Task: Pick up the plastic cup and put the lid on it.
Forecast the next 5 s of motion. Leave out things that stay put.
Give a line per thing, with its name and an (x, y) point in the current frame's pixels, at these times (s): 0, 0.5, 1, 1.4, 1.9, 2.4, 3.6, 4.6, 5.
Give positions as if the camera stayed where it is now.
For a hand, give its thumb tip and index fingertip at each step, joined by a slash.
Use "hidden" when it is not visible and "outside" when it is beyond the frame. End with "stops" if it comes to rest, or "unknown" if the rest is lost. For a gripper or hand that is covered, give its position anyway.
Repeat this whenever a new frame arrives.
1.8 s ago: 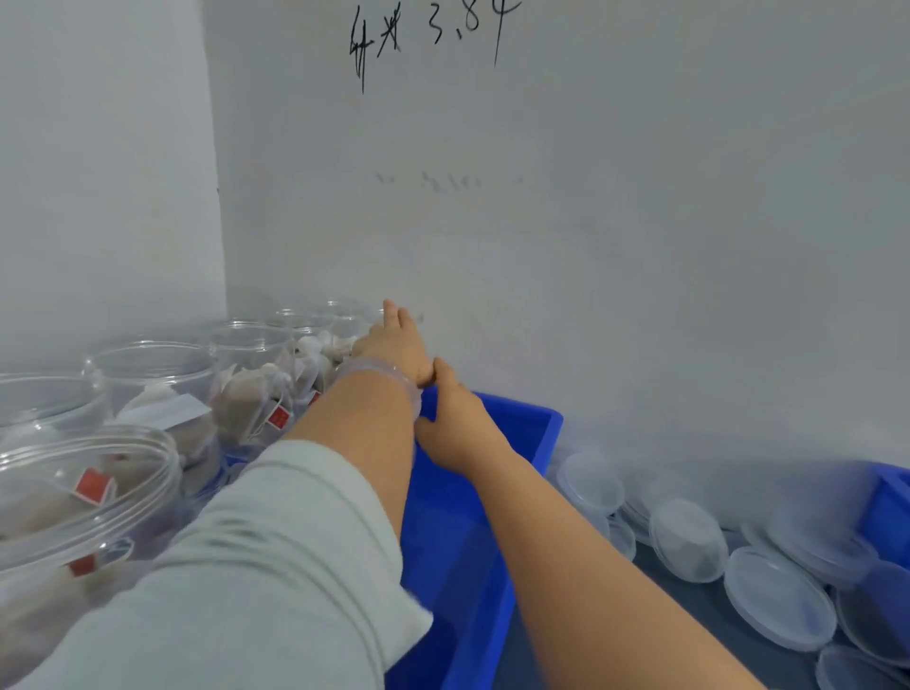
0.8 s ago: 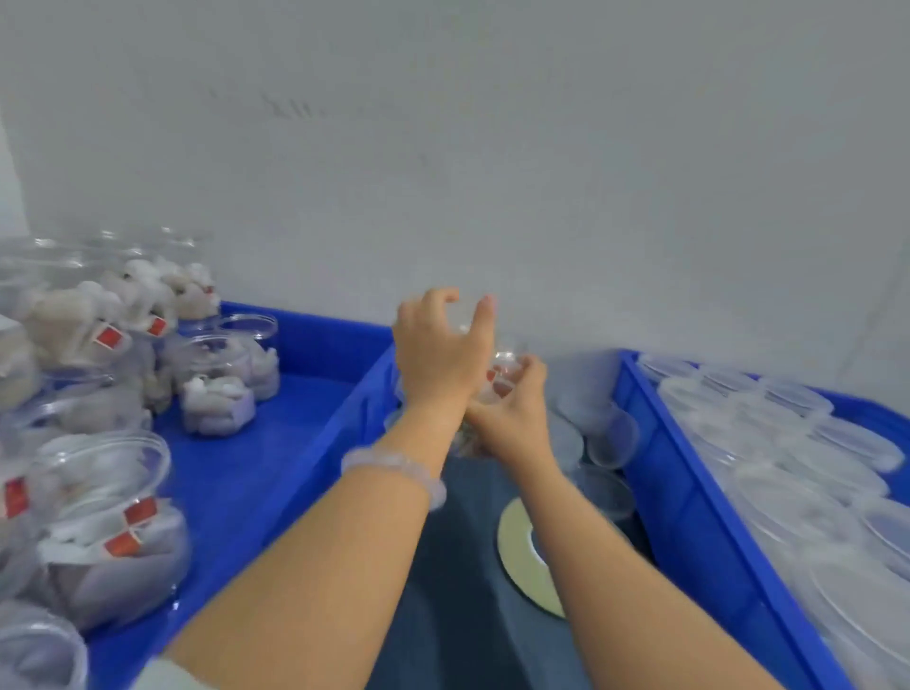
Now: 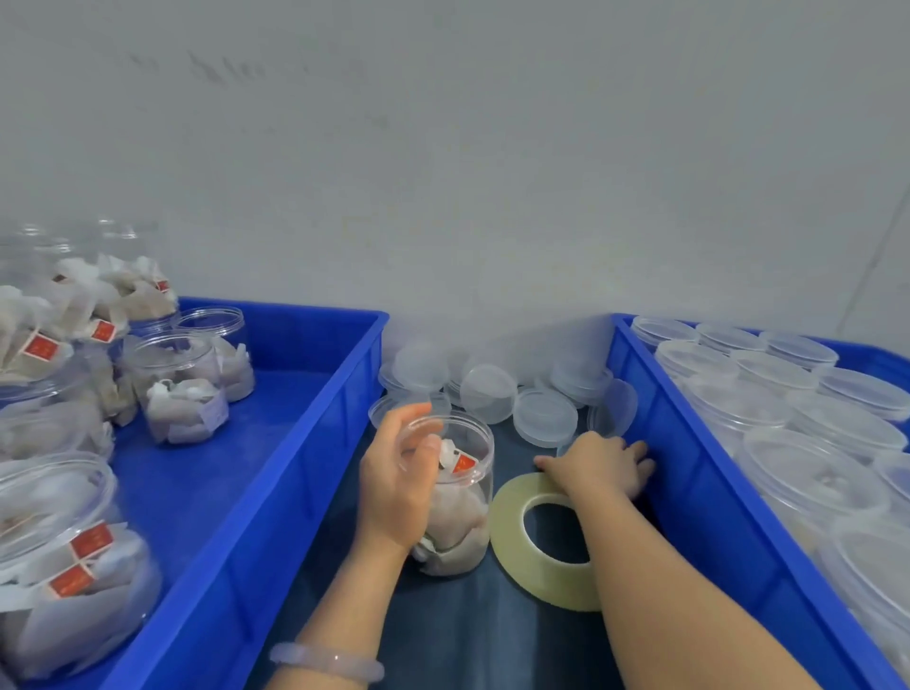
clear plastic cup of tea bags: (452, 498) (428, 503) (423, 529) (432, 523) (433, 515) (432, 518) (442, 504) (425, 483) (425, 483)
translucent plastic lid: (546, 423) (483, 383) (413, 428) (405, 431) (419, 428) (418, 447) (441, 425) (429, 423) (429, 423)
roll of clear yellowish tape: (560, 538) (560, 538) (560, 538) (560, 538) (560, 538) (560, 538) (560, 538) (543, 511) (547, 508)
left hand: (434, 439)/(439, 406) (370, 417)/(406, 399) (365, 419)/(431, 419) (385, 436)/(420, 422) (394, 443)/(434, 449) (388, 455)/(426, 444) (487, 513)/(454, 430) (556, 593)/(505, 468) (508, 531)/(490, 496)
right hand: (539, 456)/(587, 457) (504, 368)/(497, 375) (365, 428)/(382, 418) (356, 450)/(352, 407) (373, 434)/(369, 394) (368, 476)/(362, 434) (398, 427)/(421, 402) (548, 516)/(496, 517) (527, 514)/(482, 495)

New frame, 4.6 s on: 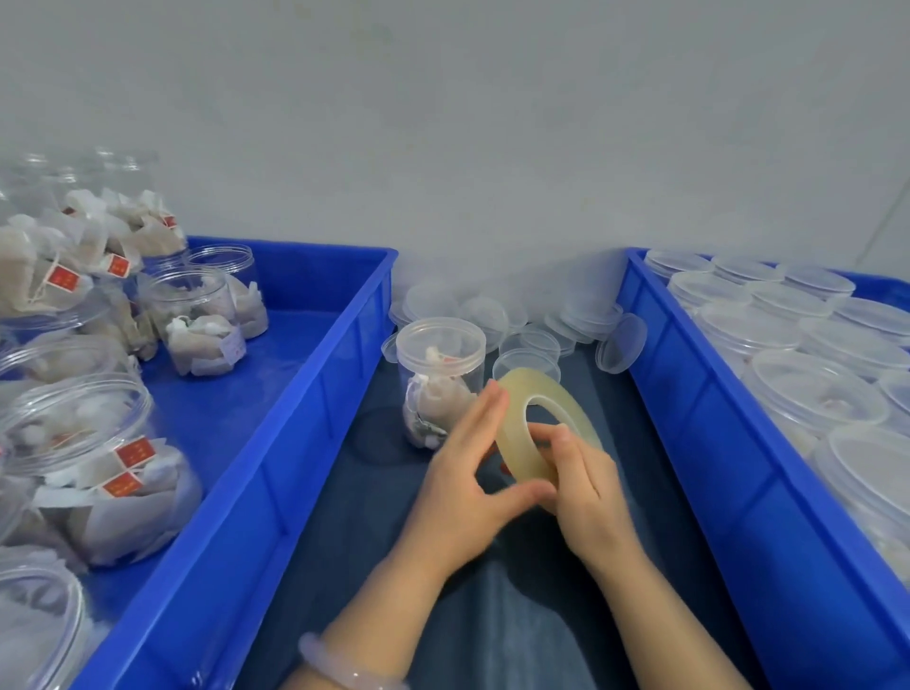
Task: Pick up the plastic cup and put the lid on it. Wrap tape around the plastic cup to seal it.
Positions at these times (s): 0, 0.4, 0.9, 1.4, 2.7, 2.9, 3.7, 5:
roll of clear yellowish tape: (549, 427) (552, 425) (550, 415) (537, 412) (515, 425) (520, 417) (527, 435) (567, 439)
left hand: (559, 494)/(513, 384) (515, 444)/(499, 414) (560, 468)/(543, 421) (551, 461)/(551, 432) (515, 392)/(500, 381) (536, 416)/(535, 367) (489, 437)/(489, 410) (499, 455)/(491, 463)
right hand: (553, 428)/(504, 430) (533, 429)/(491, 409) (556, 420)/(532, 379) (540, 448)/(511, 382) (518, 459)/(519, 413) (525, 453)/(522, 410) (506, 465)/(512, 424) (509, 459)/(489, 448)

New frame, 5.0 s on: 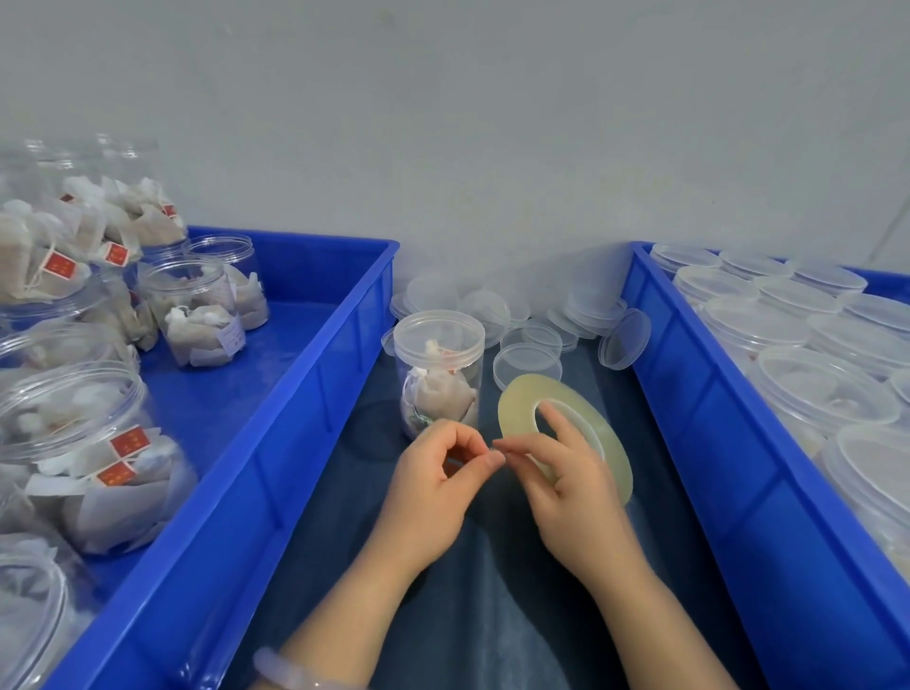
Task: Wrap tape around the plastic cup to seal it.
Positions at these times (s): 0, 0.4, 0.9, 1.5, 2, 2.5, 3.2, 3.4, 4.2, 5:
clear plastic cup of tea bags: (439, 381) (452, 387) (460, 386) (452, 390) (450, 400) (446, 401) (454, 408) (460, 395) (452, 420) (462, 376)
translucent plastic lid: (439, 336) (444, 331) (453, 341) (447, 339) (445, 340) (445, 347) (454, 334) (458, 319) (469, 335) (479, 312)
roll of clear yellowish tape: (566, 438) (541, 370) (525, 379) (519, 377) (519, 373) (602, 454) (561, 376) (561, 372) (605, 392) (594, 364)
left hand: (498, 454)/(489, 461) (480, 363)/(447, 307) (497, 401)/(443, 336) (483, 376)/(443, 336) (477, 365)/(441, 340) (486, 379)/(441, 348) (451, 360)/(448, 316) (499, 352)/(452, 279) (479, 369)/(483, 290) (514, 368)/(474, 256)
right hand: (508, 458)/(488, 446) (508, 363)/(500, 367) (482, 375)/(476, 381) (475, 374)/(481, 381) (472, 369)/(484, 371) (487, 388)/(512, 375) (489, 350)/(497, 316) (494, 334)/(510, 298) (543, 362)/(507, 315) (521, 358)/(509, 278)

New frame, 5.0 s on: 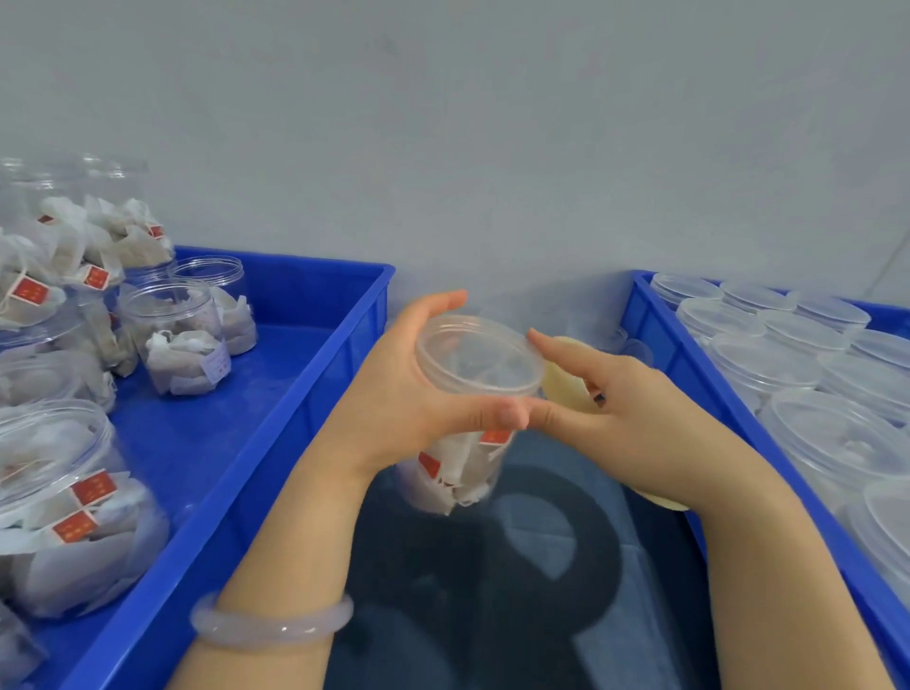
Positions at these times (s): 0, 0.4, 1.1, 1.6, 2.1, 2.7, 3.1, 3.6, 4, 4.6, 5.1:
clear plastic cup of tea bags: (462, 434) (455, 463) (450, 480) (449, 462) (451, 490) (448, 520) (450, 509) (458, 535) (452, 521) (464, 519) (448, 463)
translucent plastic lid: (479, 354) (464, 358) (461, 383) (472, 388) (454, 399) (465, 438) (459, 426) (499, 440) hidden hidden hidden
roll of clear yellowish tape: (604, 413) (612, 413) (617, 450) (563, 423) (601, 457) (569, 464) (586, 472) (575, 465) (589, 480) (620, 464) (534, 544)
left hand: (518, 418)/(473, 290) (478, 394)/(470, 312) (482, 417)/(472, 344) (526, 458)/(475, 310) (479, 445)/(466, 340) (503, 542)/(520, 387) (493, 493)/(511, 383) (520, 505)/(523, 424) (511, 483)/(512, 436) (511, 459)/(492, 430) (477, 395)/(484, 393)
right hand: (527, 411)/(510, 313) (554, 422)/(522, 314) (528, 413)/(502, 379) (494, 439)/(483, 374) (529, 456)/(493, 378) (481, 497)/(480, 387) (508, 487)/(485, 404) (489, 488)/(487, 404) (508, 478)/(519, 440) (515, 454)/(512, 454) (473, 536)/(475, 560)

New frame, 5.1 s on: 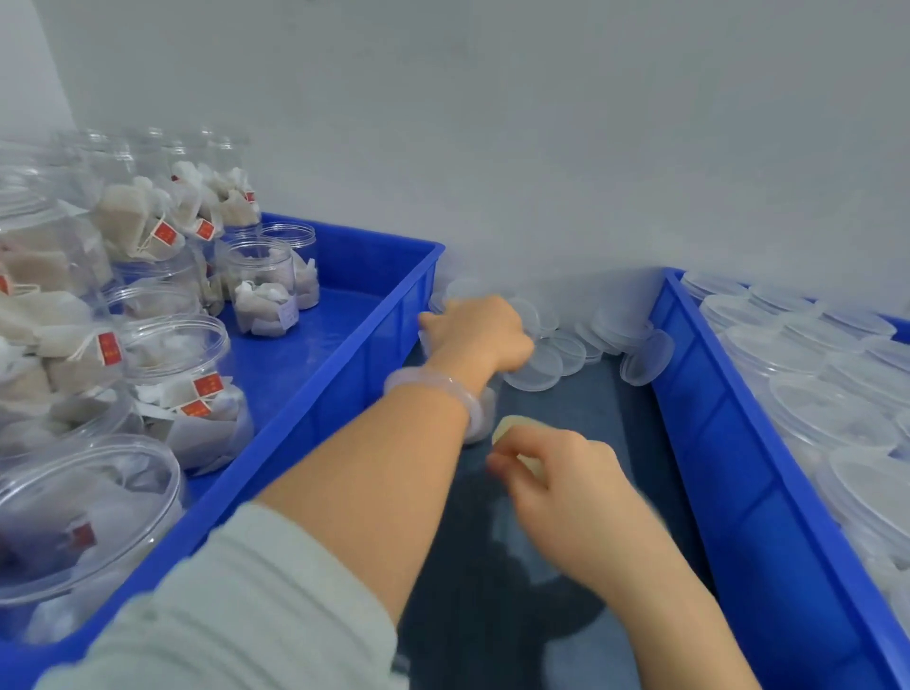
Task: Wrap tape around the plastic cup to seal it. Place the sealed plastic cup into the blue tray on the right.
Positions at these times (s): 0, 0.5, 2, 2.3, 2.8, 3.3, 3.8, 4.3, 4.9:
clear plastic cup of tea bags: (481, 405) (477, 396) (489, 419) (493, 423) (493, 424) (481, 428) (546, 359) outside outside
translucent plastic lid: hidden (483, 345) (493, 367) (497, 364) (500, 368) (487, 374) (550, 292) outside hidden
roll of clear yellowish tape: (547, 462) (593, 460) stops
left hand: (511, 351)/(517, 351) (458, 320)/(470, 310) (482, 325)/(483, 317) (482, 304)/(509, 324) (485, 330)/(494, 333) (486, 310)/(493, 312) (518, 283)/(553, 285) outside outside
right hand: (500, 446)/(499, 464) (517, 446)/(551, 388) (525, 341)/(510, 330) (506, 315)/(505, 320) (526, 325)/(525, 348) (520, 354)/(504, 342) (593, 274)/(582, 249) outside outside

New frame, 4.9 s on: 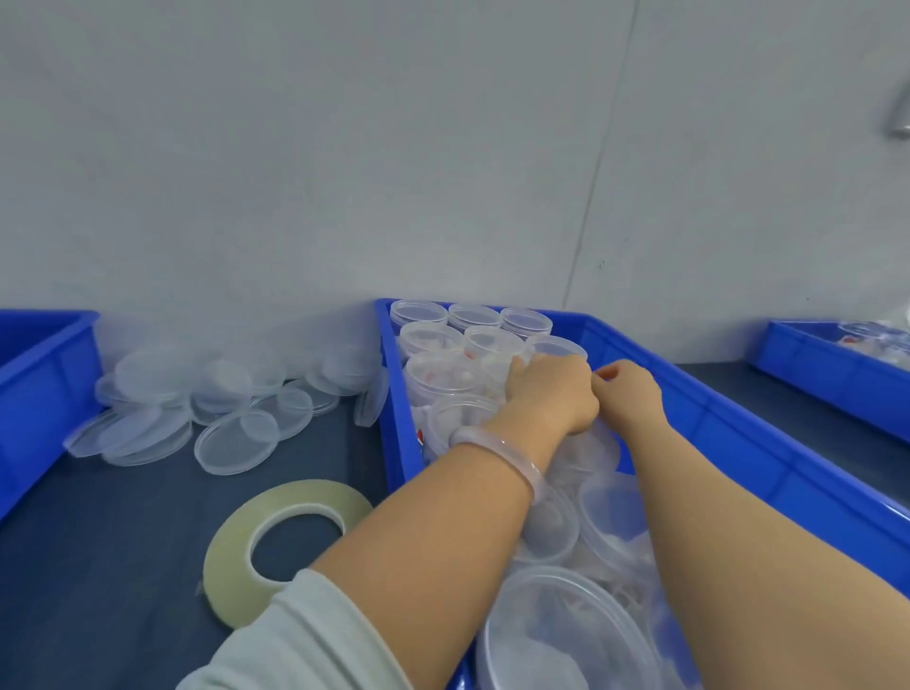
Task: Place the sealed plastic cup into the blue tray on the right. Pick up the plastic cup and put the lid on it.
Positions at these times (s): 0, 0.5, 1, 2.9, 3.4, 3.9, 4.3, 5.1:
clear plastic cup of tea bags: hidden hidden hidden hidden outside (105, 549) (115, 541) (113, 554)
translucent plastic lid: (236, 442) (236, 442) (236, 442) (236, 442) (236, 442) (236, 442) (233, 424) (51, 472)
left hand: (575, 389)/(584, 388) (470, 346)/(485, 304) outside unknown
right hand: (597, 383)/(594, 396) (529, 337)/(521, 319) outside unknown

